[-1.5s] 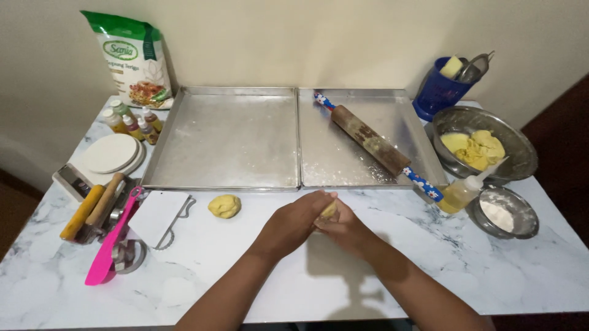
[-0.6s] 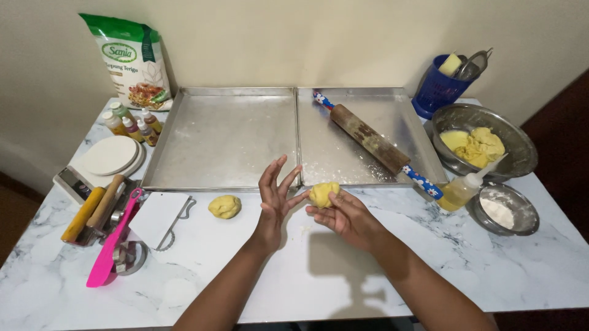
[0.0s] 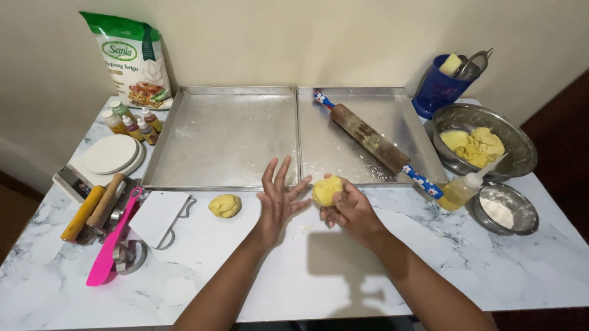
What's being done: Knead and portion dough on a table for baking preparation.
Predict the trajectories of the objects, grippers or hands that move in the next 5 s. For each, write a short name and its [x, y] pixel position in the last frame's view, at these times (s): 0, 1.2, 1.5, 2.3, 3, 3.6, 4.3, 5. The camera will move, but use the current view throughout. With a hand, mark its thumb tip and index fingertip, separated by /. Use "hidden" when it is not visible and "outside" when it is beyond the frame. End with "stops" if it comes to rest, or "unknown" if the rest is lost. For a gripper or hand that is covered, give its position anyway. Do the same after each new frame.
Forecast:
yellow dough ball: [328, 191] [329, 196] [330, 195] [321, 202] [340, 197] [321, 210] [303, 227] [307, 220]
left hand: [263, 199]/[278, 158] [295, 245]/[291, 187] [268, 223]/[270, 168] [311, 264]/[316, 207] [276, 215]/[290, 168] [262, 201]/[276, 161] [256, 201]/[274, 160] [263, 200]/[279, 162]
right hand: [336, 194]/[323, 181] [344, 194]/[320, 181] [345, 192]/[326, 174] [327, 204]/[324, 189] [356, 180]/[331, 183] [314, 217]/[318, 185] [301, 233]/[294, 212] [308, 239]/[299, 209]

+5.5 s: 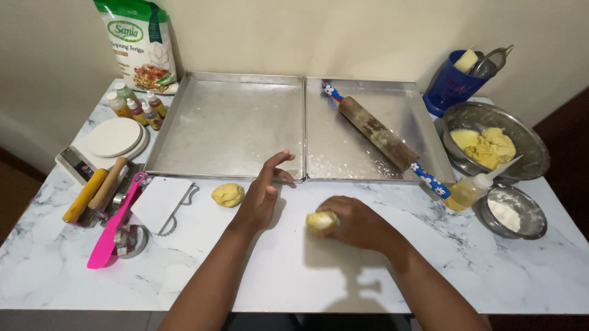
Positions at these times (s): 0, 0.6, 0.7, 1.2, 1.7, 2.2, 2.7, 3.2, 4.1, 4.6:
yellow dough ball: [322, 222] [318, 211] [318, 211] [320, 211] [321, 213] [338, 194] [335, 195] [335, 195] [343, 189] [335, 192]
left hand: [271, 188]/[287, 152] [272, 187]/[287, 152] [272, 187]/[287, 151] [274, 187]/[288, 153] [273, 187]/[295, 156] [251, 163]/[291, 151] [335, 231]/[331, 174] [323, 226]/[321, 167] [273, 182]/[294, 155] [321, 219]/[307, 163]
right hand: [322, 244]/[320, 220] [324, 211]/[317, 198] [321, 215]/[314, 202] [321, 230]/[317, 207] [320, 235]/[313, 204] [330, 199]/[327, 184] [340, 189]/[325, 182] [348, 176]/[323, 184] [360, 175]/[334, 170] [338, 190]/[328, 175]

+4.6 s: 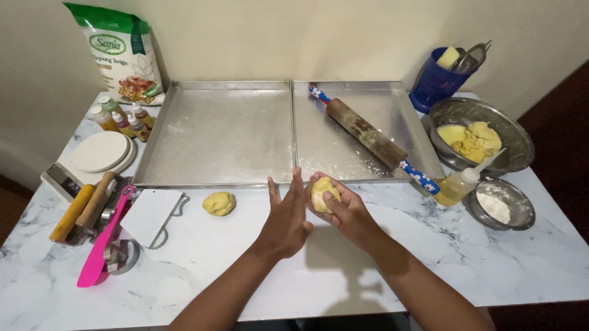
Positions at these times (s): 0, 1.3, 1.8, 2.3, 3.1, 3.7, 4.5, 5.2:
yellow dough ball: [325, 195] [338, 196] [329, 197] [338, 204] [329, 204] [332, 206] [338, 200] [349, 200]
left hand: [310, 223]/[295, 167] [251, 183]/[284, 159] [265, 195]/[290, 161] [325, 240]/[317, 177] [236, 188]/[271, 154] [283, 205]/[288, 165] [260, 180]/[275, 157] [263, 181]/[279, 158]
right hand: [328, 193]/[318, 178] [352, 175]/[317, 177] [343, 180]/[318, 185] [328, 192]/[321, 196] [344, 182]/[317, 179] [324, 199]/[317, 187] [326, 194]/[324, 186] [363, 169]/[353, 198]

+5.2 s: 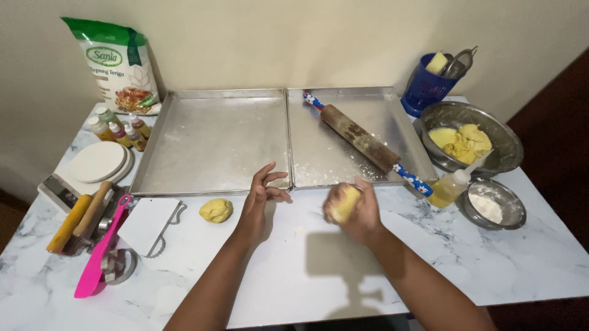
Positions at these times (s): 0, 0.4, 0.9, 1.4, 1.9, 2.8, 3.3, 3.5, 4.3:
yellow dough ball: [344, 203] [361, 182] [358, 205] [334, 204] [356, 202] [351, 202] [352, 203] [359, 207] [364, 196]
right hand: [357, 173]/[348, 202] [379, 169]/[335, 168] [371, 168]/[350, 188] [358, 178]/[340, 197] [374, 165]/[351, 180] [361, 172]/[327, 175] [348, 177]/[342, 185] [369, 166]/[359, 197] [372, 165]/[362, 184]

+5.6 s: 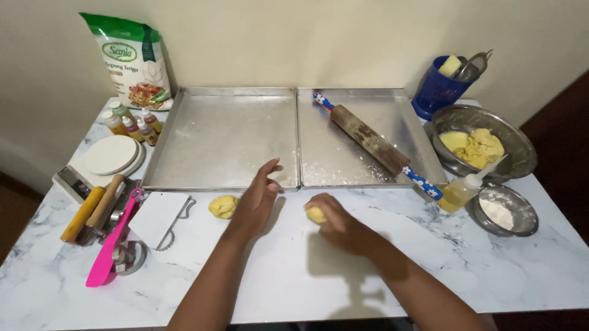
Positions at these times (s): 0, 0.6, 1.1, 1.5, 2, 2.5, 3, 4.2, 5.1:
yellow dough ball: [317, 214] [303, 232] [303, 232] [302, 233] [305, 234] [304, 231] [304, 232] [306, 223] [306, 223]
left hand: [271, 182]/[275, 159] [250, 176]/[247, 163] [304, 236]/[297, 212] [302, 238]/[297, 205] [303, 237]/[302, 207] [309, 232]/[304, 199] [269, 179]/[278, 173] [268, 181]/[278, 175] [276, 185]/[284, 181]
right hand: [324, 223]/[312, 211] [314, 239]/[308, 224] [308, 234]/[307, 229] [308, 237]/[309, 228] [318, 230]/[311, 222] [314, 243]/[309, 234] [305, 255]/[298, 220] [311, 253]/[300, 213] [314, 252]/[304, 226]

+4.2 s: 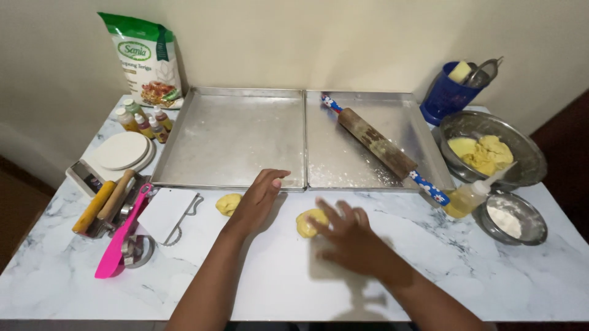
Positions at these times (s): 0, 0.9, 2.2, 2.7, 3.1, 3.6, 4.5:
left hand: [278, 178]/[289, 173] [286, 182]/[294, 179] [291, 186]/[295, 181] [290, 187]/[295, 182] [291, 188]/[295, 183] [292, 189]/[296, 184] [270, 176]/[320, 180]
right hand: [318, 252]/[308, 212] [321, 251]/[311, 225] [331, 240]/[321, 220] [327, 245]/[313, 228] [326, 245]/[314, 231] [316, 245]/[304, 228] [328, 214]/[333, 203]

